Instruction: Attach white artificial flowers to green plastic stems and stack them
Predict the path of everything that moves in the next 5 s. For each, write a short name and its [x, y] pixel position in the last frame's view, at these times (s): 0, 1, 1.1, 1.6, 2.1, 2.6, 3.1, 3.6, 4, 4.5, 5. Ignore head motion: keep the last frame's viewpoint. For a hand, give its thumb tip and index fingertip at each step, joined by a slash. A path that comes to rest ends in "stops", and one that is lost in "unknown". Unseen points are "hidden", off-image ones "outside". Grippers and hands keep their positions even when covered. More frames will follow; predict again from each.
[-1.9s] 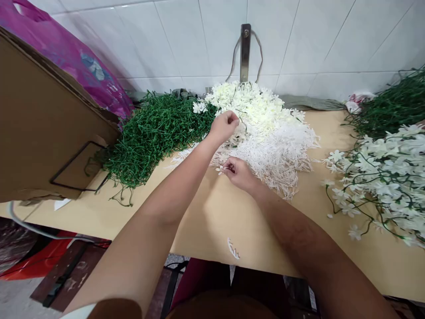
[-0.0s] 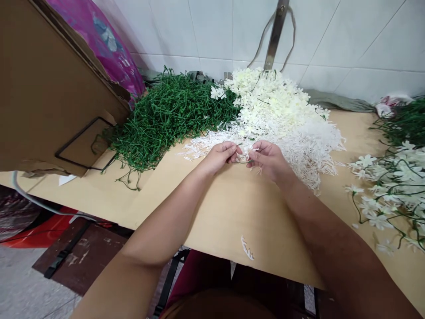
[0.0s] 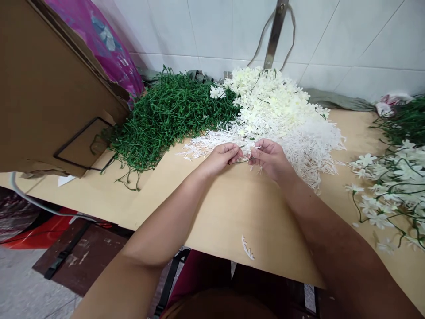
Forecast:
green plastic stem: [240, 160] [241, 163] [240, 163] [234, 173] [230, 175] [228, 177] [229, 179] [230, 175] [229, 175] [228, 177] [228, 180]
small white artificial flower: [247, 152] [247, 154] [246, 154] [244, 156] [245, 157] [244, 160] [244, 163] [244, 155] [245, 153] [245, 157] [246, 162]
left hand: [243, 148]/[242, 156] [248, 149]/[237, 161] [249, 150]/[240, 161] [250, 151]/[240, 163] [251, 152]/[238, 164] [252, 157]/[238, 167] [254, 160]/[238, 168] [246, 151]/[238, 161] [247, 148]/[241, 160] [250, 153]/[240, 164] [254, 160]/[242, 168]
right hand: [249, 152]/[254, 151] [247, 153]/[252, 152] [245, 155]/[251, 153] [242, 158]/[250, 157] [244, 158]/[249, 157] [241, 162]/[248, 161] [239, 166]/[249, 163] [245, 154]/[247, 156] [245, 153]/[249, 156] [245, 159]/[249, 157] [241, 170]/[249, 163]

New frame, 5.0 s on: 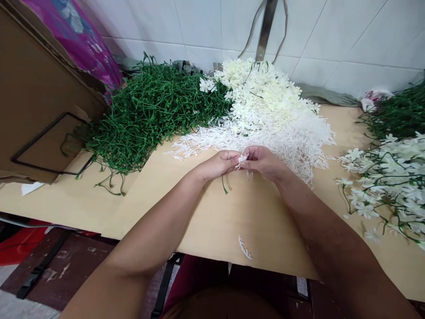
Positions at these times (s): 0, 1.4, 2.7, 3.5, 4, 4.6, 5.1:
green plastic stem: [223, 180] [212, 156] [198, 144] stops
small white artificial flower: hidden hidden [240, 131] [232, 136] stops
left hand: [250, 158]/[237, 167] [204, 131]/[207, 132] [235, 148]/[236, 146] [232, 140]/[230, 136] [233, 138]/[230, 135] [232, 138]/[228, 132] [234, 140]/[227, 139]
right hand: [237, 169]/[245, 162] [245, 153]/[242, 151] [242, 130]/[246, 131] [233, 137]/[236, 136] [235, 135]/[237, 136] [228, 137]/[235, 137] [228, 135]/[237, 134]

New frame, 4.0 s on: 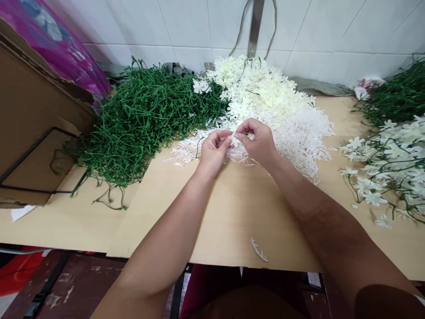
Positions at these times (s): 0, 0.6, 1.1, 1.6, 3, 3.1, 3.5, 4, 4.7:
green plastic stem: [198, 145] [198, 145] [198, 145] [220, 161] [197, 138] [196, 136] [204, 143] [223, 160] [225, 160]
small white artificial flower: hidden hidden hidden hidden hidden hidden [214, 155] [231, 157] [233, 157]
left hand: [234, 138]/[231, 134] [233, 137]/[229, 132] [236, 140]/[228, 139] [232, 137]/[226, 136] [199, 143]/[199, 143] [195, 133]/[193, 132] [206, 126]/[204, 130] [232, 136]/[221, 148] [227, 135]/[222, 146]
right hand: [236, 134]/[239, 135] [230, 137]/[236, 136] [231, 135]/[238, 133] [226, 141]/[229, 135] [223, 144]/[228, 143] [226, 142]/[229, 141] [229, 139]/[231, 140] [230, 140]/[232, 140] [225, 139]/[233, 138]

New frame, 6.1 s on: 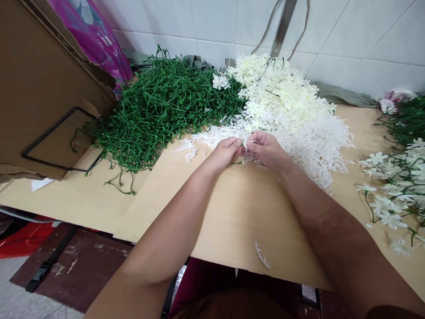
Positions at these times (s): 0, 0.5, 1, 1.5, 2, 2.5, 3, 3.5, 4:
left hand: [249, 138]/[238, 151] [241, 142]/[238, 150] [242, 141]/[240, 150] [248, 135]/[240, 149] [248, 136]/[242, 148] [252, 139]/[242, 150] [251, 143]/[241, 151] [244, 142]/[238, 149] [251, 139]/[239, 152]
right hand: [246, 145]/[250, 144] [237, 152]/[245, 146] [243, 147]/[246, 146] [246, 145]/[247, 143] [246, 142]/[249, 142] [246, 149]/[250, 146] stops

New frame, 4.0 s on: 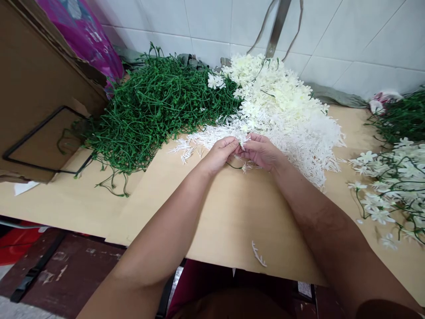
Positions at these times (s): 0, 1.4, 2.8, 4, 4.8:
small white artificial flower: hidden hidden [265, 109] [245, 124] [241, 139]
left hand: [246, 139]/[235, 152] [246, 141]/[242, 148] [243, 142]/[241, 148] [244, 141]/[240, 136] [240, 141]/[234, 142]

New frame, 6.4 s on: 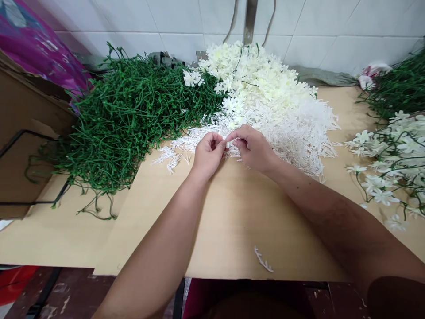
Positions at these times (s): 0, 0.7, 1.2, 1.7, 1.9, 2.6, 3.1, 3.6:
right hand: [238, 142]/[227, 143] [229, 147]/[231, 147] [229, 147]/[230, 145] [231, 145]/[231, 144] [233, 143]/[233, 145] [235, 144]/[234, 147] [231, 141]/[233, 142] [224, 141]/[232, 137]

